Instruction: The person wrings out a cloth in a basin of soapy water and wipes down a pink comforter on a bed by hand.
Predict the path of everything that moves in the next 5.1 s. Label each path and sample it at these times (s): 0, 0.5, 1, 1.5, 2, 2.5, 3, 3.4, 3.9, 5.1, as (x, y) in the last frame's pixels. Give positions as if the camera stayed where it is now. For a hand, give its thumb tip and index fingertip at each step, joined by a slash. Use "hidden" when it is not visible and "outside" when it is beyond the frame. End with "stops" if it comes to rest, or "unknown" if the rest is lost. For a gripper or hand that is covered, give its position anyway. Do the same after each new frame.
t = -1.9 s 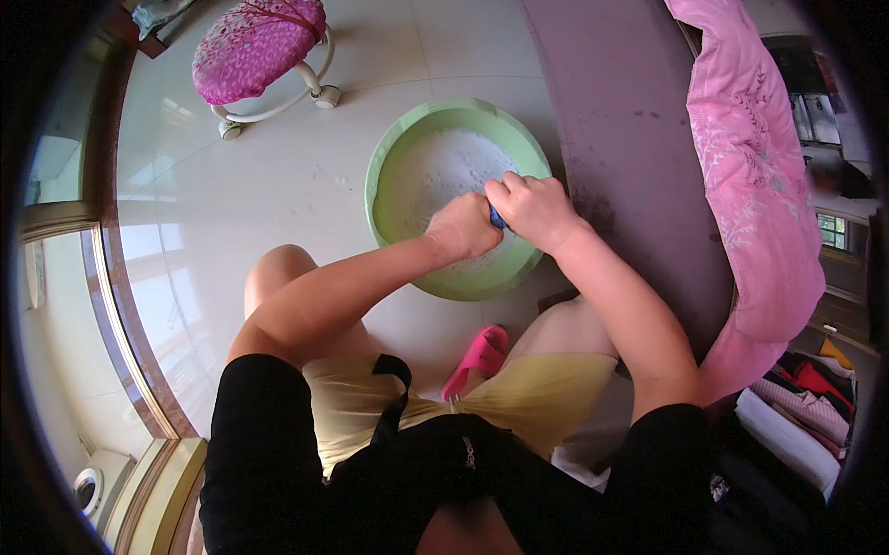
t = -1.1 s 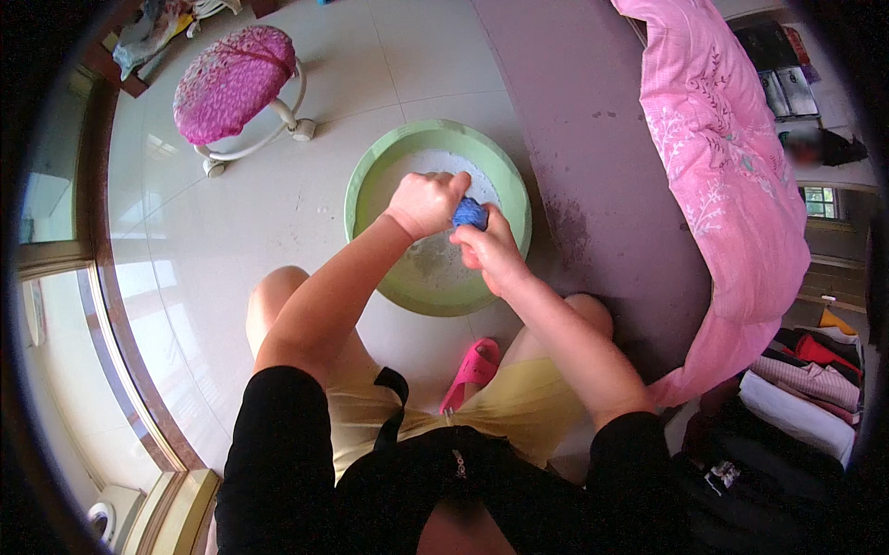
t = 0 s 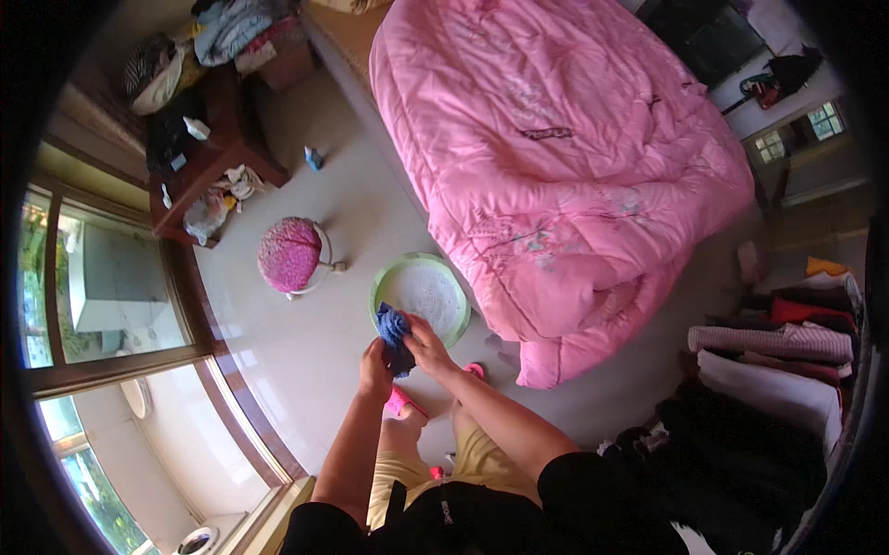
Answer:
blue cloth: (396, 337) (376, 366) (349, 395) (410, 444) (687, 360) (757, 296) (798, 225) (783, 212) (779, 193) hidden
left hand: (380, 340)/(393, 335) (347, 358)/(350, 351) (340, 405)/(346, 379) (376, 426)/(382, 402) (696, 340)/(683, 335) (757, 274)/(753, 286) (777, 222)/(756, 177) (777, 227)/(763, 212) (782, 201)/(785, 210) (597, 326)/(593, 315)
right hand: (405, 336)/(404, 314) (403, 380)/(409, 367) (339, 389)/(336, 382) (417, 447)/(429, 429) (702, 354)/(681, 340) (765, 292)/(757, 282) (802, 233)/(801, 216) (795, 178)/(787, 187) (777, 160)/(769, 166) (596, 324)/(584, 303)

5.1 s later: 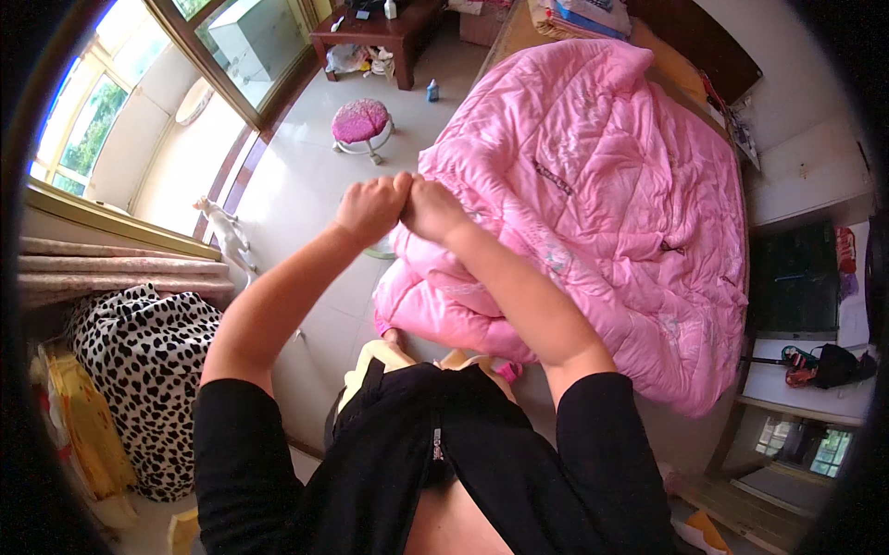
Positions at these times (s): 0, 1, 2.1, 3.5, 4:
blue cloth: hidden hidden (353, 136) (540, 347) (635, 385)
left hand: (399, 198)/(400, 185) (348, 140)/(349, 133) (351, 131)/(366, 112) (531, 306)/(540, 300) (666, 331)/(668, 339)
right hand: (404, 207)/(411, 192) (349, 124)/(349, 120) (348, 136)/(359, 136) (537, 375)/(572, 353) (633, 397)/(634, 381)

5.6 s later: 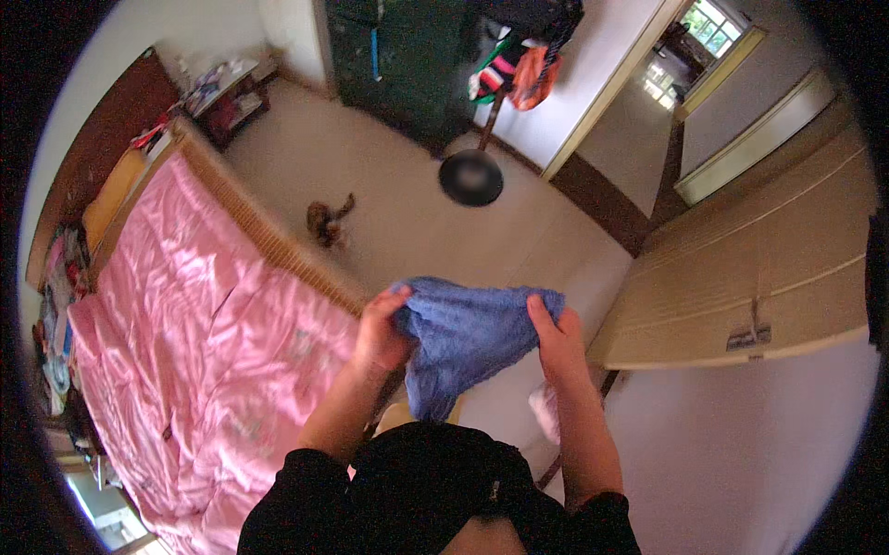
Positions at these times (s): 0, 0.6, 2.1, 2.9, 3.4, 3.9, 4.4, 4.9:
blue cloth: (465, 333) (559, 80) (583, 88) (445, 375) (331, 432) (275, 450) (184, 436) (311, 460)
pink comforter: (201, 354) (201, 354) (201, 354) (201, 354) (201, 354) (201, 354) (189, 405) (196, 415)
left hand: (405, 289)/(419, 286) (547, 62)/(546, 65) (565, 83)/(563, 72) (482, 375)/(429, 387) (295, 529)/(287, 525) (229, 523)/(208, 506) (177, 519)/(166, 513) (256, 543)/(253, 535)
right hand: (524, 294)/(517, 305) (559, 85)/(550, 79) (620, 39)/(615, 21) (441, 382)/(418, 381) (311, 439)/(298, 418) (281, 460)/(244, 438) (179, 422)/(164, 419) (302, 450)/(298, 447)

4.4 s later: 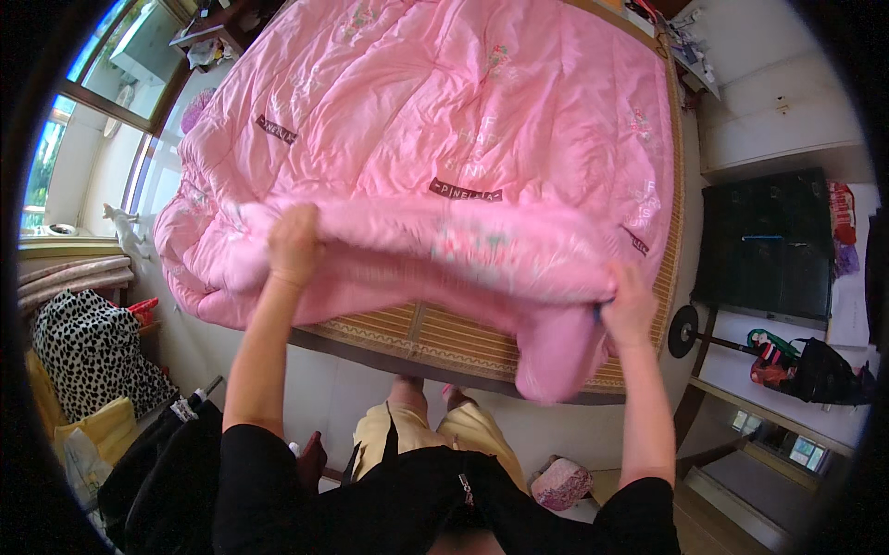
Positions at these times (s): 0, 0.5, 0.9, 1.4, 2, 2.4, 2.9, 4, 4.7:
blue cloth: (600, 311) (560, 399) (552, 245) (523, 245) (524, 207) (583, 189) (505, 230) (471, 161) (419, 120)
pink comforter: (438, 166) (433, 182) (411, 240) stops
left hand: (307, 247)/(307, 226) (353, 365)/(355, 352) (429, 243)/(425, 213) (410, 226)/(392, 197) (515, 273)/(503, 230) (521, 288)/(513, 243) (507, 268)/(505, 250) (408, 217)/(389, 190) (415, 208)/(397, 184)
right hand: (607, 295)/(603, 269) (560, 385)/(561, 381) (547, 247)/(562, 226) (518, 257)/(520, 238) (516, 217)/(514, 212) (571, 203)/(573, 194) (528, 219)/(524, 216) (484, 165)/(477, 158) (436, 136)/(433, 120)

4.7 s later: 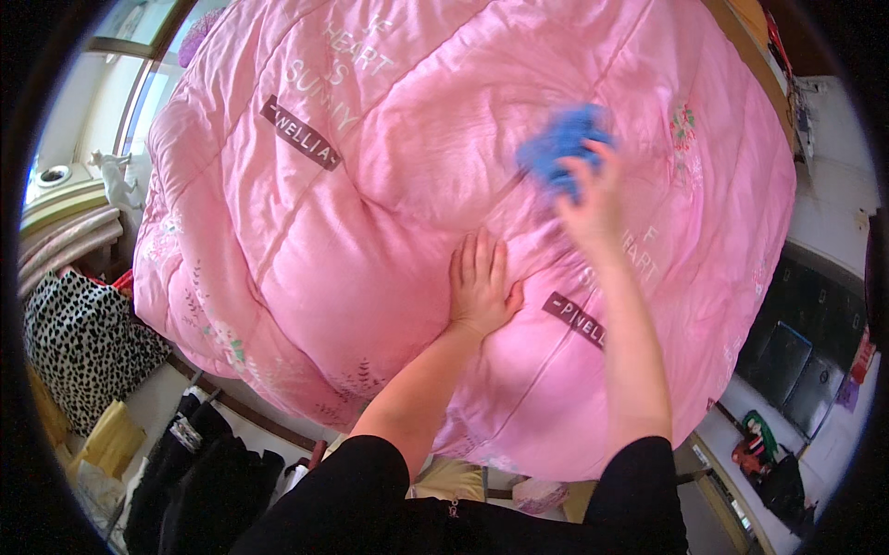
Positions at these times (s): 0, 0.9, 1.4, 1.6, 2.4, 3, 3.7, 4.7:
blue cloth: (563, 148) (457, 115) (402, 200) (584, 98) (473, 147) (547, 64) (574, 77) (634, 142)
left hand: (519, 284)/(503, 241) (364, 194)/(325, 160) (366, 192)/(327, 157) (364, 182)/(327, 149) (475, 264)/(468, 215) (475, 262)/(480, 214) (476, 259)/(446, 195) unknown
right hand: (581, 186)/(586, 161) (440, 139)/(448, 129) (438, 178)/(447, 177) (557, 137)/(562, 138) (489, 153)/(493, 144) (534, 77)/(544, 77) (551, 95)/(561, 91) (616, 163)/(627, 163)

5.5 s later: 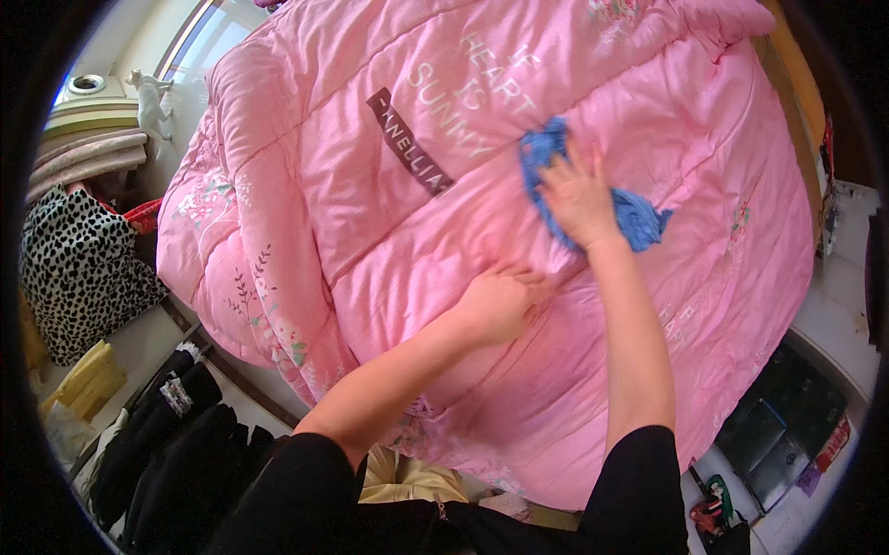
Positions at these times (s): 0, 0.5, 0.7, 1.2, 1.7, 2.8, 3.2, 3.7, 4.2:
blue cloth: (583, 191) (577, 110) (563, 182) (502, 193) (491, 200) (640, 279) (457, 324) (655, 423) (650, 417)
left hand: (525, 305)/(538, 268) (458, 273)/(402, 205) (456, 267)/(400, 202) unknown
right hand: (534, 189)/(528, 162) (561, 154)/(562, 144) (554, 191)/(564, 169) (490, 225)/(501, 192) (500, 249)/(498, 219) (628, 295)/(622, 285) (486, 352)/(480, 334) (653, 424)/(664, 418) (647, 430)/(647, 426)

